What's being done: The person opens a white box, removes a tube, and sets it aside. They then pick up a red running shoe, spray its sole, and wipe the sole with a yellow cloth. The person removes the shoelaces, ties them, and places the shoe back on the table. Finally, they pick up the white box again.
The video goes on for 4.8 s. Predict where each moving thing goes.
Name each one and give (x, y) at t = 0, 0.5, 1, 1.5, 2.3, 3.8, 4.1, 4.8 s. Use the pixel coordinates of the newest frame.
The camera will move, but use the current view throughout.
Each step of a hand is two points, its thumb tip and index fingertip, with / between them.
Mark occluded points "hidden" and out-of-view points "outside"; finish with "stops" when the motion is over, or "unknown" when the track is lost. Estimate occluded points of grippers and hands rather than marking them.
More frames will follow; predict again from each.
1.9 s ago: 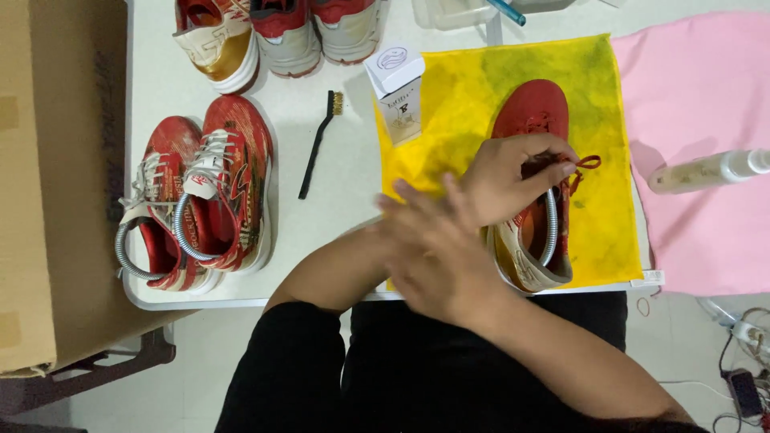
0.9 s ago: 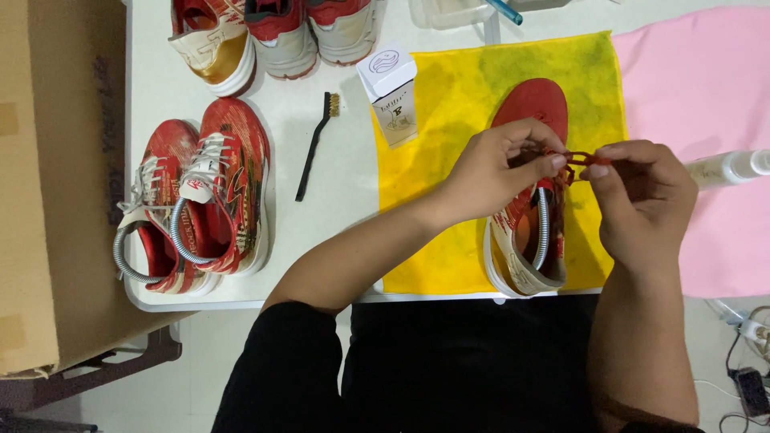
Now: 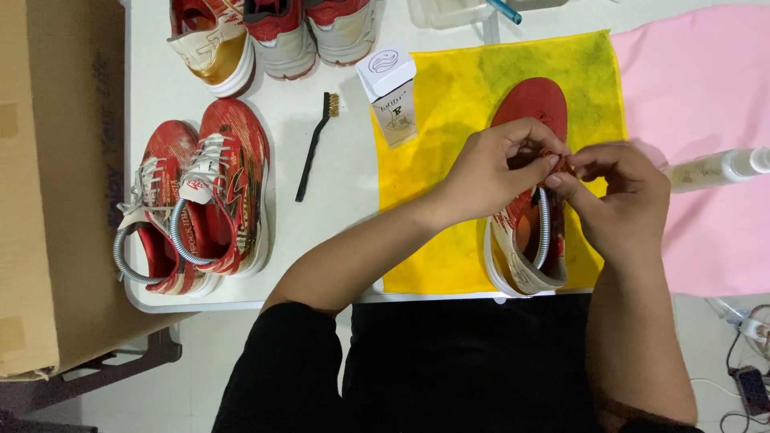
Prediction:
red and gold running shoe: (528, 188) (528, 188) (528, 188) (528, 188) (528, 188) (577, 114) (586, 81) (672, 184)
left hand: (556, 161)/(565, 154) (553, 162)/(564, 156) (556, 164)/(565, 158) (559, 168)/(568, 166) (540, 167)/(542, 168) (538, 187)/(506, 173) (503, 158)/(511, 136) (526, 191)/(566, 119)
right hand: (549, 174)/(571, 163) (553, 170)/(572, 171) (567, 164)/(567, 138) (575, 164)/(556, 157) (605, 144)/(609, 139) (579, 185)/(632, 128) (655, 221)/(727, 172) outside

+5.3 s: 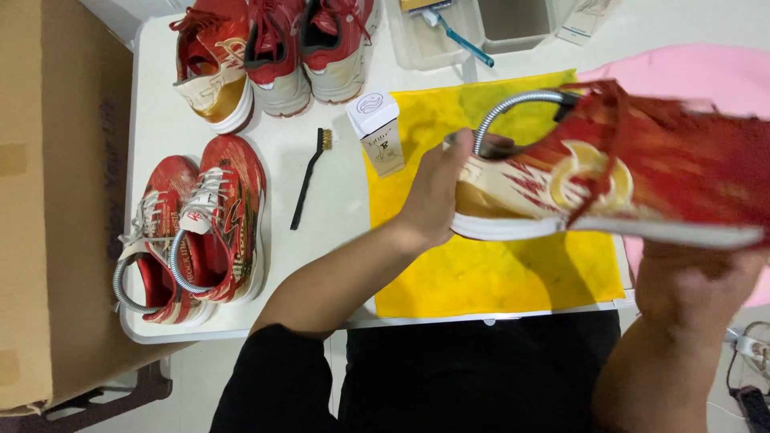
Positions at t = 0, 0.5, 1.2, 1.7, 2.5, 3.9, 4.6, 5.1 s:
red and gold running shoe: (620, 171) (638, 180) (505, 207) (505, 226) (539, 214) (544, 229) stops
left hand: (475, 136)/(505, 148) (504, 160)/(518, 168) (493, 149)/(477, 100) (521, 206)/(479, 110) (515, 186)/(480, 118) (517, 211)/(516, 138) (532, 246)/(534, 145) (513, 202)/(534, 143)
right hand: (680, 283)/(754, 172) (591, 247)/(634, 161) (511, 270)/(509, 220) (515, 283)/(532, 196) (528, 279)/(606, 197) (570, 305)/(645, 218) (572, 295)/(649, 210) (576, 285)/(640, 208)

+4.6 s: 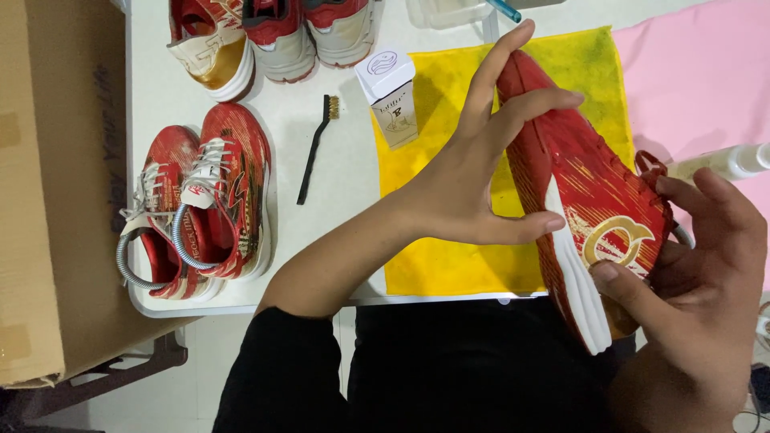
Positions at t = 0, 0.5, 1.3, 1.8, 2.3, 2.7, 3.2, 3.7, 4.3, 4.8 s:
red and gold running shoe: (584, 204) (582, 205) (574, 165) (608, 168) (608, 164) (608, 165) (606, 160) (611, 158) (583, 185) (595, 178)
left hand: (565, 219)/(576, 103) (547, 170)/(575, 101) (551, 144)/(519, 23) (579, 226)/(567, 56) (584, 217)/(576, 61) (587, 265)/(595, 83) (548, 284)/(580, 89) (576, 248)/(600, 85) (555, 262)/(578, 90) (571, 252)/(589, 107)
right hand: (601, 273)/(702, 180) (607, 262)/(690, 177) (603, 237)/(592, 162) (639, 232)/(607, 171) (639, 233)/(608, 171) (635, 231)/(604, 169) (634, 231)/(611, 174) (634, 226)/(611, 169) (645, 197)/(625, 164) (623, 213)/(612, 196)

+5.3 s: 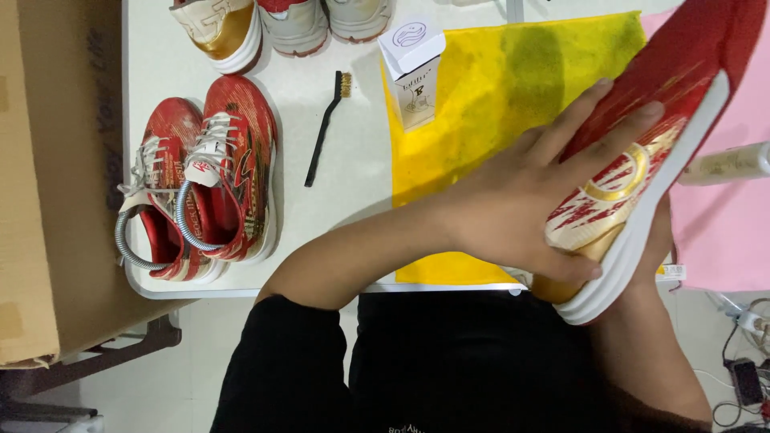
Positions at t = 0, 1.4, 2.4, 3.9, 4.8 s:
red and gold running shoe: (638, 162) (560, 150) stops
small white product box: (414, 76) (414, 76) (462, 138) (518, 169) (510, 178)
white spray bottle: (729, 165) (729, 165) (741, 213) outside (749, 295)
left hand: (594, 276)/(644, 110) (443, 110)/(468, 0) (489, 207)/(442, 83) (525, 188)/(547, 144) (517, 202)/(546, 157)
right hand: (703, 195)/(682, 184) outside (754, 181)/(761, 170) (700, 246)/(759, 181) (636, 288)/(765, 263)

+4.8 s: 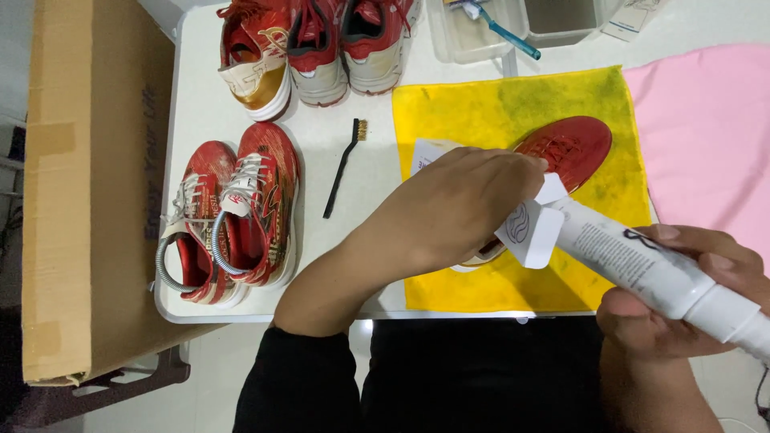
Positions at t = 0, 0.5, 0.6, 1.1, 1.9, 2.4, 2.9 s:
small white product box: (503, 207) (520, 232) (521, 234) (541, 203) (498, 227) (522, 228) (518, 225)
white spray bottle: (656, 274) (653, 261) (635, 252) hidden hidden hidden hidden
left hand: (511, 228)/(531, 188) (532, 274)/(542, 212) (530, 281)/(550, 209) (554, 247)/(571, 156) (496, 198)/(514, 102) (510, 203)/(555, 159) (506, 190)/(536, 157)
right hand: (621, 304)/(725, 276) (613, 294)/(695, 242) (588, 292)/(665, 225) (633, 248)/(642, 201) (473, 308)/(501, 257) (504, 282)/(546, 216) (509, 282)/(539, 214)

